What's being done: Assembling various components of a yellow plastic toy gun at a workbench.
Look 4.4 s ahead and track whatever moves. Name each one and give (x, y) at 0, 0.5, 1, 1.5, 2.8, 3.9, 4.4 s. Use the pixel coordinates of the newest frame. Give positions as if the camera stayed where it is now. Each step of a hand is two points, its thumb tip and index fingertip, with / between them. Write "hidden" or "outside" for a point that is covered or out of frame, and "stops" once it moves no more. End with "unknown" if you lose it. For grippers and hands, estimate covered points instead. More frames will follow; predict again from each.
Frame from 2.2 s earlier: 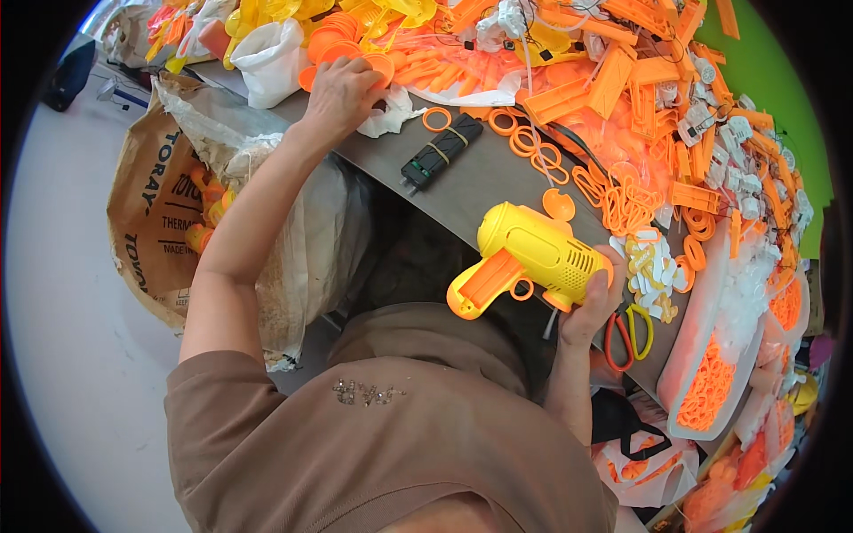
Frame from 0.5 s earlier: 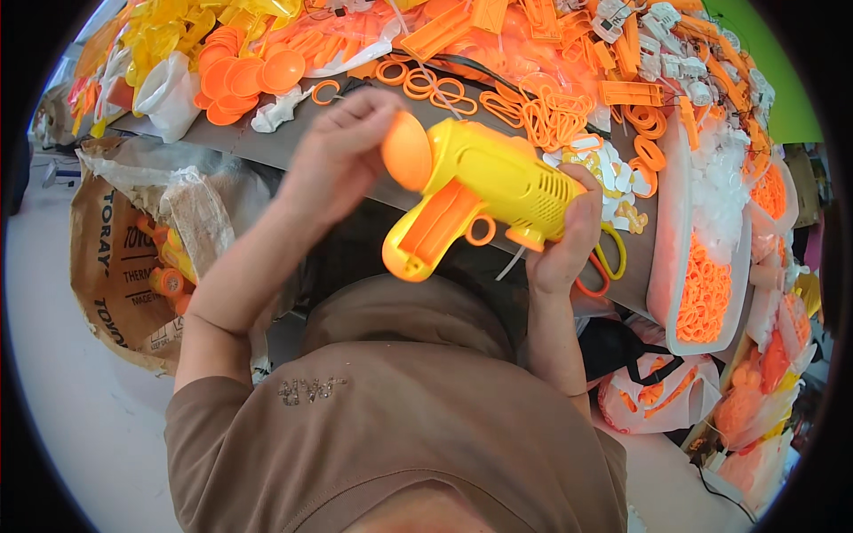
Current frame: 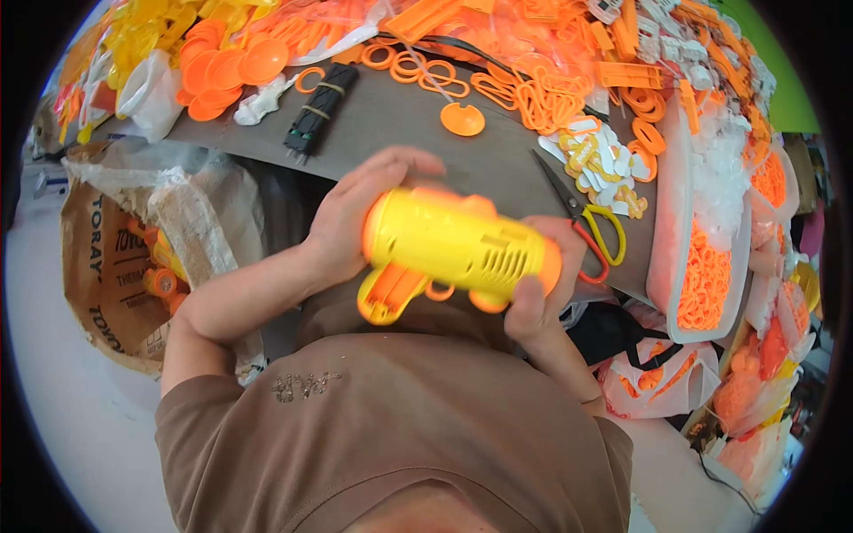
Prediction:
yellow and orange toy gun: (453, 247) (441, 319) (456, 171) (454, 159) (457, 155) (459, 168) (440, 161)
orange round cap: (372, 227) (363, 308) (388, 159) (390, 146) hidden hidden hidden
Bubble logo sticker: hidden hidden hidden hidden hidden (513, 136) (486, 146)
left hand: (395, 165)/(432, 177) (421, 234)/(466, 238) (447, 198)/(438, 132) (443, 175)/(429, 120) (409, 132)/(416, 102) (507, 129)/(488, 144) (393, 177)/(421, 143)
right hand: (523, 282)/(537, 223) (504, 369)/(512, 319) (535, 118)/(543, 118) (532, 110)/(540, 105) (590, 141)/(601, 130) (528, 155)/(542, 131) (499, 158)/(500, 122)

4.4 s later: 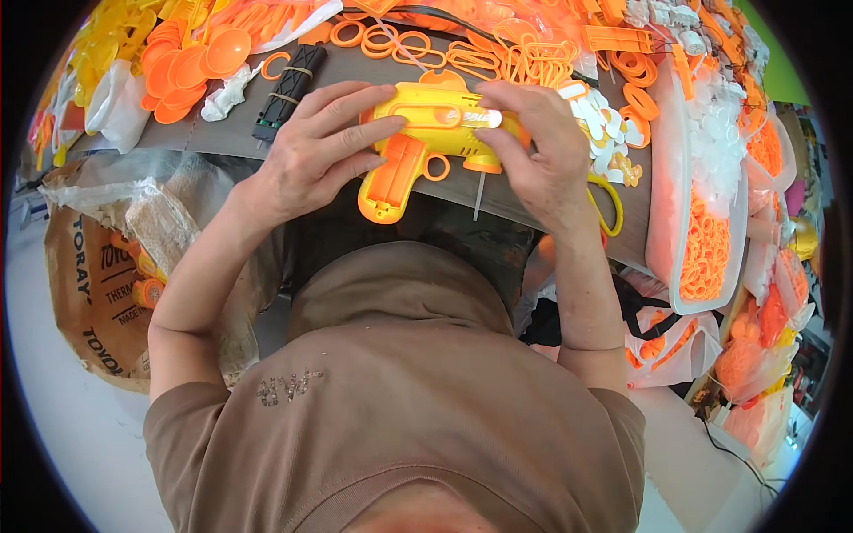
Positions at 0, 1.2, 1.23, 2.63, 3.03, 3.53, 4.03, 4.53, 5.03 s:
yellow and orange toy gun: (424, 136) (418, 133) (421, 132) (463, 125) (457, 123) (443, 131) (440, 128) (458, 127) (467, 124)
Bubble logo sticker: (473, 117) (429, 122) (431, 122) hidden hidden hidden hidden hidden hidden
orange oval trim ring: hidden hidden hidden hidden (609, 95) (450, 110) (456, 110) (461, 111) (465, 110)
left hand: (374, 157)/(402, 118) (384, 153)/(414, 121) (385, 154)/(414, 121) (415, 144)/(439, 107) (415, 142)/(429, 95) (417, 142)/(428, 87) (408, 143)/(439, 107) (416, 139)/(434, 83) (443, 135)/(457, 70)
right hand: (488, 129)/(487, 91) (458, 159)/(453, 113) (458, 159)/(453, 113) (575, 96)/(575, 88) (620, 104)/(622, 104) (483, 109)/(470, 99) (469, 115)/(467, 108) (582, 123)/(595, 121) (588, 134)/(599, 131)

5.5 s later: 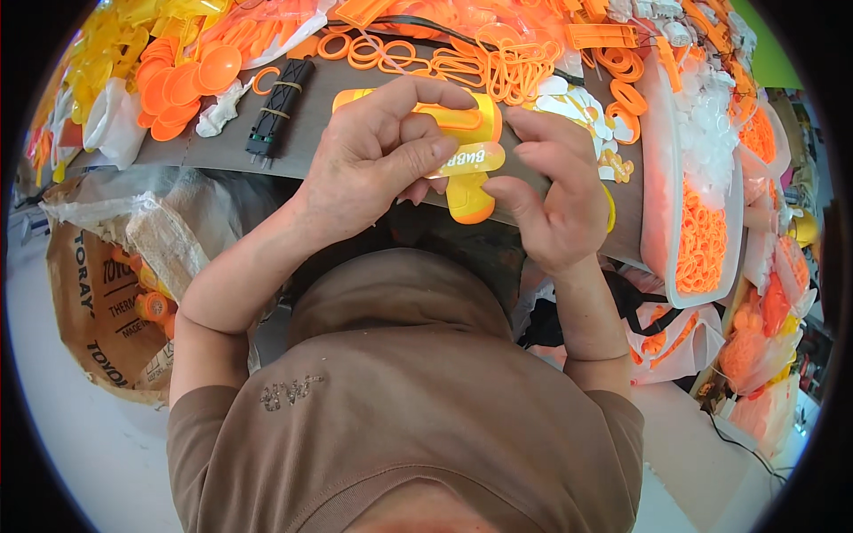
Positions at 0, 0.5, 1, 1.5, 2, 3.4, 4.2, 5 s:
yellow and orange toy gun: (446, 128) (446, 128) (446, 128) (446, 128) (439, 136) (442, 134) (224, 240) hidden
orange round cap: (496, 120) (496, 120) (496, 120) (496, 120) hidden hidden (243, 202) hidden
orange oval trim ring: (450, 116) (450, 116) (450, 116) (450, 116) (448, 116) (448, 117) (210, 257) hidden
Bubble logo sticker: (467, 160) (453, 171) (446, 164) (467, 156) (471, 118) (453, 117) (216, 253) hidden
left hand: (451, 139)/(466, 105) (455, 177)/(468, 128) (426, 149)/(439, 170) (422, 153)/(445, 156) (392, 150)/(424, 118) (394, 149)/(431, 100) (211, 298)/(199, 195) (109, 49)/(91, 47)
right hand: (485, 178)/(508, 151) (479, 166)/(488, 131) (449, 195)/(468, 177) (484, 178)/(499, 162) (493, 128)/(500, 94) (479, 117)/(475, 95) (292, 272)/(268, 178) (424, 179)/(414, 152)

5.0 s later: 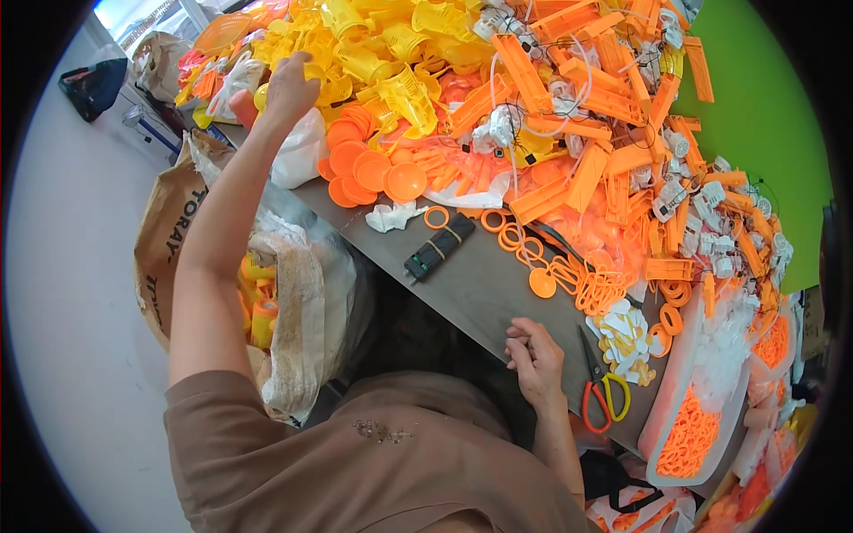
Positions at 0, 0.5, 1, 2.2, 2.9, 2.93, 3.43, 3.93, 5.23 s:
yellow gun shell half: hidden hidden (502, 273) (531, 300) (536, 306) stops
white motor mechanism with tube: hidden hidden hidden hidden (645, 205) (633, 202) (581, 208) (571, 192) (566, 197)
orange battery holder: hidden hidden hidden (515, 57) (669, 89) (669, 94) (655, 151) (644, 173) (612, 278)
left hand: (321, 74)/(306, 54) (369, 75)/(357, 61) (546, 300)/(530, 279) (492, 335)/(519, 300) (586, 202)/(598, 243) (588, 203)/(597, 235) (561, 192)/(577, 196) (568, 195)/(573, 195) (565, 199)/(566, 197)
right hand: (510, 344)/(512, 323) (515, 339)/(512, 326) (506, 350)/(571, 298) (521, 105)/(534, 76) (691, 83)/(684, 63) (692, 91)/(685, 68) (653, 183)/(653, 129) (633, 190)/(630, 179) (524, 330)/(536, 313)

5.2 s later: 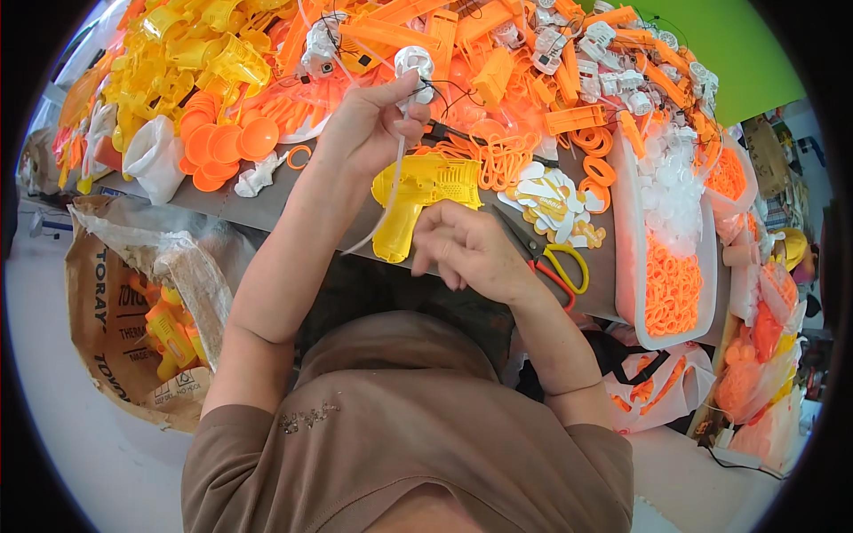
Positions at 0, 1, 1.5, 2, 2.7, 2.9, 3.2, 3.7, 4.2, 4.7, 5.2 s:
white motor mechanism with tube: (413, 75) (418, 139) (427, 152) (427, 153) (460, 151) (457, 151) (455, 154) (456, 154) (477, 181) (478, 189) (483, 186)
orange battery holder: (493, 76) (493, 76) (493, 76) (493, 76) (493, 76) (493, 76) (493, 76) (493, 76) (493, 76) (523, 123) (368, 211)
left hand: (409, 76)/(414, 76) (432, 158)/(425, 146) (439, 173)/(431, 156) (439, 176)/(431, 158) (459, 171)/(449, 148) (458, 176)/(446, 148) (456, 177)/(444, 148) (455, 179)/(446, 152) (470, 267)/(465, 251) (494, 128)/(493, 106) (364, 185)/(353, 135)
right hand: (421, 230)/(430, 207) (443, 191)/(451, 192) (456, 195)/(460, 204) (452, 199)/(464, 204) (461, 198)/(468, 186) (458, 203)/(471, 186) (456, 225)/(460, 196) (467, 189)/(476, 163) (486, 181)/(501, 152) (486, 191)/(497, 162) (501, 180)/(500, 159)

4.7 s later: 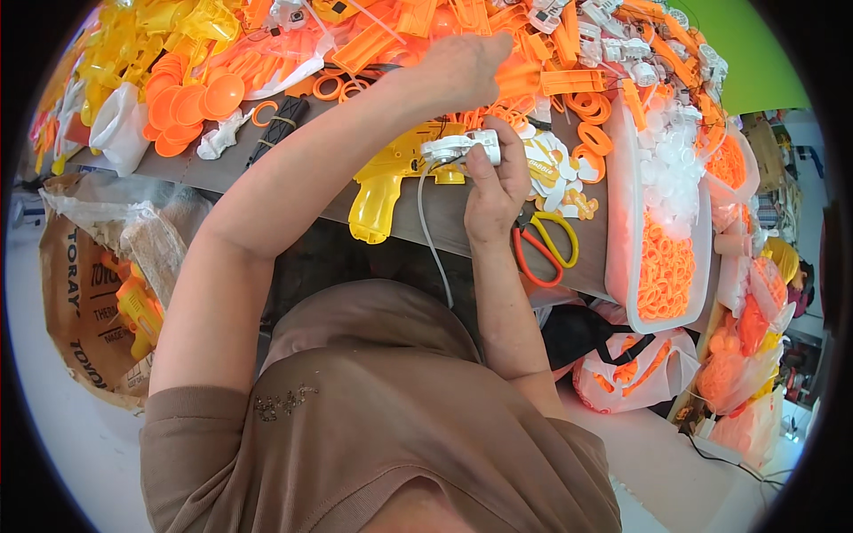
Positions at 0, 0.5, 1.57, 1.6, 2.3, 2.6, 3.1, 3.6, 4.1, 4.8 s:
yellow gun shell half: (395, 171) (395, 171) (395, 171) (395, 171) (395, 171) (395, 171) (395, 171) (362, 172) (374, 148) (386, 159)
white motor mechanism with tube: (462, 148) (468, 145) (444, 150) (444, 151) (440, 154) (435, 153) (425, 153) stops
orange battery holder: (517, 80) (334, 168) (315, 185) (315, 184) (346, 180) (346, 173) (331, 170) (321, 182) (346, 168) (343, 181)
left hand: (484, 84)/(484, 61) (333, 140)/(322, 84) (337, 165)/(351, 133) (334, 162)/(351, 133) (358, 188)/(372, 159) (359, 180)/(367, 160) (351, 171)/(345, 150) (358, 149)/(354, 136) (357, 145)/(359, 125) (358, 148)/(359, 125)
right hand: (472, 150)/(485, 119) (489, 139)/(489, 117) (452, 146)/(465, 133) (451, 146)/(465, 133) (446, 151)/(462, 136) (438, 155)/(457, 135) (427, 159)/(449, 138) (425, 160)/(446, 140) stops

